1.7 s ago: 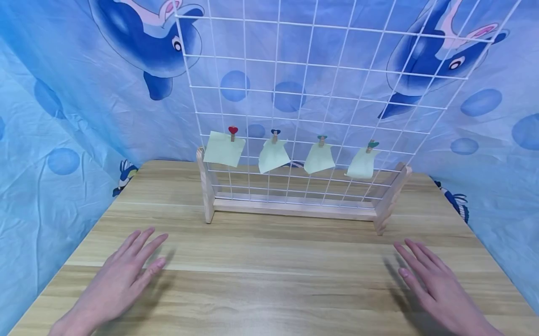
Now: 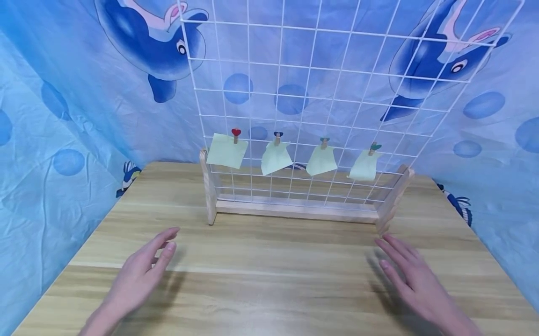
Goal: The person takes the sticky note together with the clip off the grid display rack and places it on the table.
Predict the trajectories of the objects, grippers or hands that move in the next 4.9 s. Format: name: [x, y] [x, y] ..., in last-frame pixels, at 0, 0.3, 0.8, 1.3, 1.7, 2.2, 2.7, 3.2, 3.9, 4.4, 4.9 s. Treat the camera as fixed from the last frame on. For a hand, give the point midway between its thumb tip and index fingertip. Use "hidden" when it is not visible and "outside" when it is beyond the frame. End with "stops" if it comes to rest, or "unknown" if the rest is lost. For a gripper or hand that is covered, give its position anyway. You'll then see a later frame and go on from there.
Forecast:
left hand: [168, 237] [176, 237] [183, 234] [190, 221] [193, 213] [207, 199] [209, 189] [216, 175] [218, 171] [216, 169] [214, 167]
right hand: [375, 253] [372, 251] [368, 249] [357, 244] [343, 234] [327, 219] [317, 210] [297, 196] [278, 176] [261, 162] [241, 150]

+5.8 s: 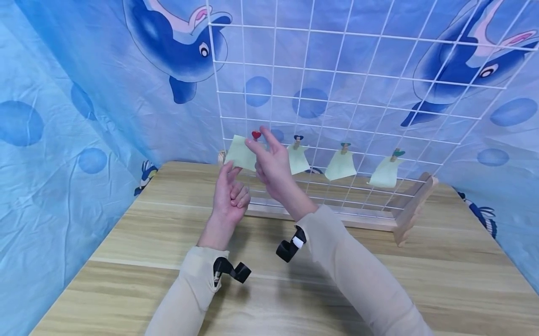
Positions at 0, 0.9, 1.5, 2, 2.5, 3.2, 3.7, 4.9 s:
pale green sticky note: [241, 153] [239, 153] [240, 152] [240, 152] [239, 152] [242, 162] [243, 174] [226, 210]
red heart clothespin: [256, 136] [254, 134] [255, 132] [255, 131] [254, 125] [263, 133] [276, 157] [347, 210]
left hand: [233, 163] [229, 168] [233, 168] [234, 165] [234, 166] [230, 176] [226, 190] [202, 222]
right hand: [248, 131] [246, 131] [248, 129] [248, 128] [250, 122] [258, 130] [273, 155] [346, 207]

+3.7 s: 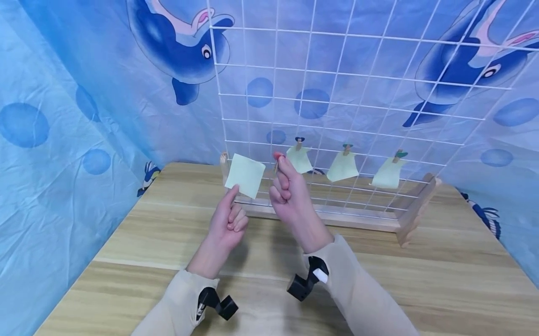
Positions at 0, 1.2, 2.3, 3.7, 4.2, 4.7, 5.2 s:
pale green sticky note: [245, 175] [232, 213] [216, 242] [231, 261] stops
red heart clothespin: [277, 159] [349, 212] [429, 260] [419, 277] stops
left hand: [228, 191] [204, 223] [177, 242] [187, 244] [187, 237] [198, 228] [211, 222]
right hand: [274, 156] [348, 208] [426, 255] [425, 269] [423, 262] [404, 253] [384, 242]

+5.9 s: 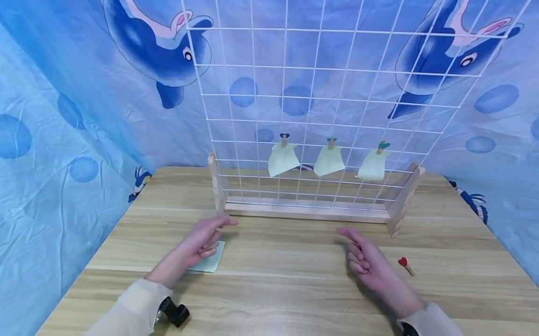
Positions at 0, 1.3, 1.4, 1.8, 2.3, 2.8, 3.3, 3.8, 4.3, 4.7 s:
left hand: [227, 222] [256, 188] [258, 185] [261, 180] [265, 175] [267, 172] [267, 170] [267, 171] [265, 171] [262, 173]
right hand: [342, 231] [299, 199] [298, 196] [295, 174] [287, 152] [283, 137] [278, 134] stops

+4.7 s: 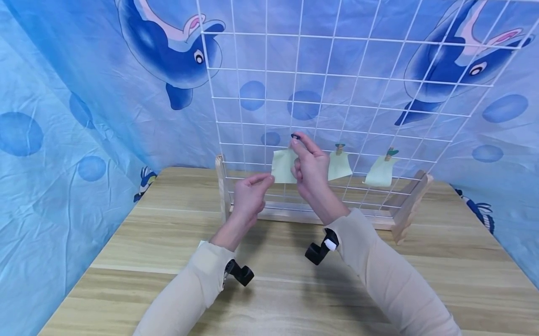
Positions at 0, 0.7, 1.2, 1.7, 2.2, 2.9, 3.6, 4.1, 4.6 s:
pale green sticky note: [284, 166] [277, 178] [270, 197] [268, 219] [263, 237] [259, 250] [258, 265] [266, 274] [266, 274]
dark blue heart clothespin: [296, 137] [303, 154] [319, 185] [337, 220] [357, 248] [379, 265] [391, 272] [385, 275] [385, 275]
left hand: [269, 176] [257, 189] [249, 207] [243, 228] [237, 246] [230, 258] [225, 270] [223, 268] [231, 259]
right hand: [289, 134] [296, 154] [313, 184] [332, 220] [351, 246] [373, 262] [385, 270] [392, 261] [388, 235]

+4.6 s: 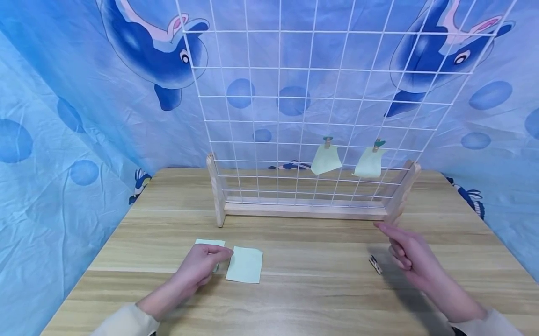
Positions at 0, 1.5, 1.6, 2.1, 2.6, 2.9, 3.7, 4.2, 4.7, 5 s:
pale green sticky note: [326, 161] [326, 161] [326, 161] [326, 161] [326, 161] [323, 161] [321, 160] [322, 169] [309, 199] [300, 217]
teal heart clothespin: [328, 142] [328, 142] [328, 142] [328, 142] [328, 142] [327, 139] [329, 138] [341, 135] [354, 165] [356, 192]
left hand: [226, 256] [278, 186] [282, 184] [302, 174] [312, 171] [312, 168] [312, 167] [307, 177] [292, 207] [283, 225]
right hand: [377, 226] [341, 160] [338, 155] [328, 137] [323, 136] [322, 137] [325, 136] [338, 132] [352, 164] [353, 193]

